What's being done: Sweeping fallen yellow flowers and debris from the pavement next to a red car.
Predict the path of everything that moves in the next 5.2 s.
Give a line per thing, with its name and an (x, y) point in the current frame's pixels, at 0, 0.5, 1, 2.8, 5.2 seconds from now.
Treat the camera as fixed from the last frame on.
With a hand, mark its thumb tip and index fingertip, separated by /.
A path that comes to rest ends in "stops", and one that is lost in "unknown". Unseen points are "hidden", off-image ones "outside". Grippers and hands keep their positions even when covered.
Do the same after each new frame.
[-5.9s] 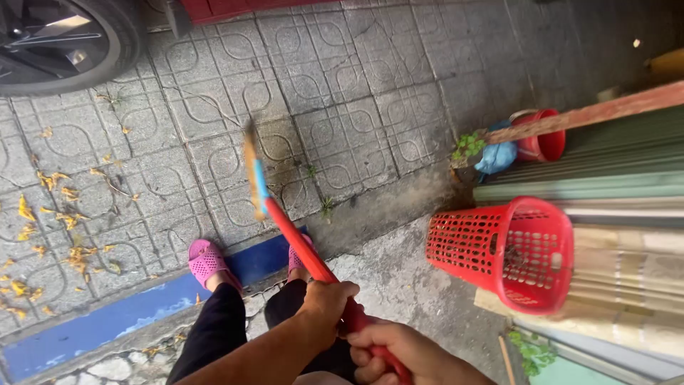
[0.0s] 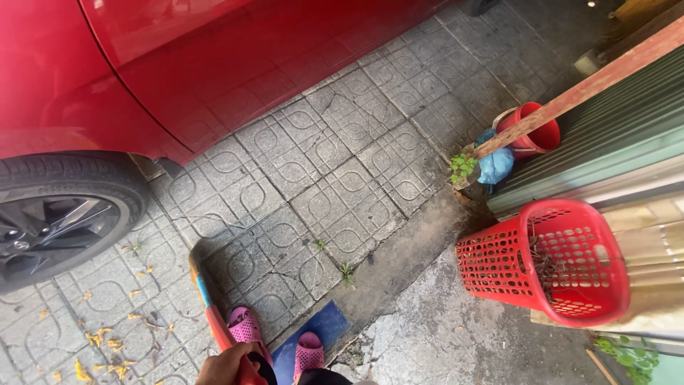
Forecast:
red-handled grass broom: (218, 326) (215, 325) hidden (229, 301) (273, 312)

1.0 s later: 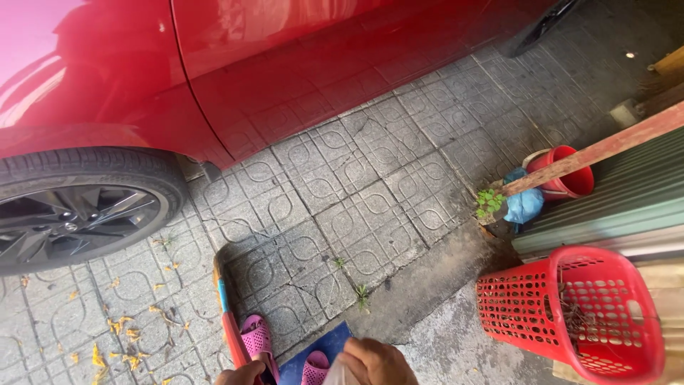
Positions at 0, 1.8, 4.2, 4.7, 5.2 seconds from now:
red-handled grass broom: hidden (260, 301) (295, 318) stops
right hand: (340, 365)/(349, 370) (318, 325)/(309, 350) unknown

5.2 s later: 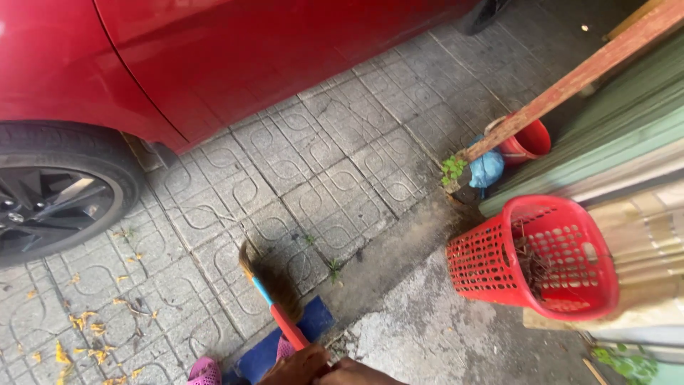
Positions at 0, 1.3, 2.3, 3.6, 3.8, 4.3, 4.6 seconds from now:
red-handled grass broom: (278, 314) (239, 292) (221, 299) (223, 324) (279, 334) (218, 372) (302, 359)
left hand: (322, 371)/(324, 362) (285, 341)/(291, 343) (275, 342)/(270, 354) outside/(272, 373) outside/(321, 378) outside outside
right hand: outside outside/(294, 372) (288, 384)/(289, 369) outside outside outside outside

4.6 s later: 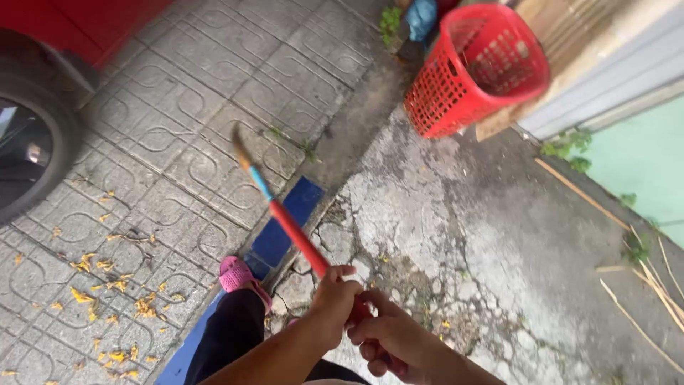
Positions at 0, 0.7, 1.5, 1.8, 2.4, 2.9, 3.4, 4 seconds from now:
red-handled grass broom: (289, 225) (248, 310) (183, 329) (202, 275) (142, 352) (340, 376) outside outside
left hand: (355, 291)/(353, 271) (331, 336)/(333, 340) (263, 348)/(273, 361) (275, 327)/(278, 329) (243, 353)/(252, 362) outside outside outside
right hand: (358, 335)/(351, 300) outside/(341, 356) outside/(247, 376) outside/(253, 356) outside outside outside outside

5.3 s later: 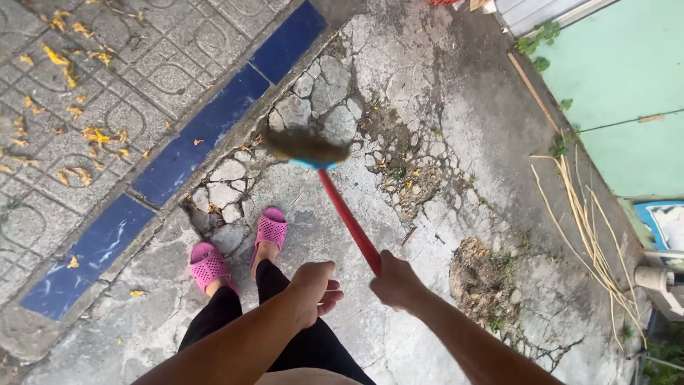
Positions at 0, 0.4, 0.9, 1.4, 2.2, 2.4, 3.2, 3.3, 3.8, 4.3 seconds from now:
red-handled grass broom: (336, 199) (340, 205) (356, 192) (296, 203) (301, 220) (289, 208) (315, 211) (322, 221) (318, 214) (275, 221)
left hand: (328, 267)/(334, 278) (321, 262)/(325, 267) (315, 267)/(318, 270) (323, 248)/(330, 261) (347, 274)/(352, 278) (363, 286)/(357, 287) (363, 286)/(358, 287) (351, 281)/(360, 285) (363, 290)/(357, 286) (345, 282)/(343, 288)
right hand: (380, 282)/(377, 271) (393, 326)/(393, 299) (422, 313)/(418, 285) (393, 303)/(380, 279) (343, 311)/(349, 287) (366, 327)/(362, 298) (361, 328)/(362, 304) (345, 313)/(350, 296) (354, 329)/(360, 301) (366, 344)/(358, 315)

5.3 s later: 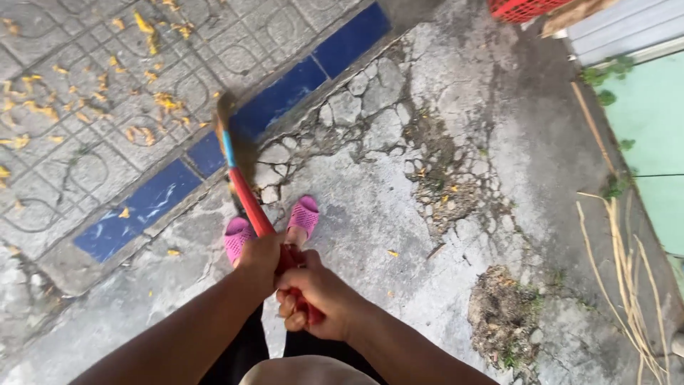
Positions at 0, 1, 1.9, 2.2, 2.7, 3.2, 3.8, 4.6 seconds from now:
red-handled grass broom: (245, 196) (198, 213) (243, 153) (321, 102) (201, 121) (285, 26) outside outside
left hand: (290, 238)/(290, 245) (279, 263)/(281, 264) (318, 198)/(313, 201) (358, 161)/(363, 171) (289, 178)/(292, 185) (327, 105)/(333, 112) (234, 61)/(228, 61) outside
right hand: (280, 287)/(292, 267) (308, 316)/(295, 290) (362, 217)/(346, 208) (365, 194)/(362, 177) (310, 188)/(299, 189) (344, 130)/(337, 119) (448, 30)/(438, 32) outside

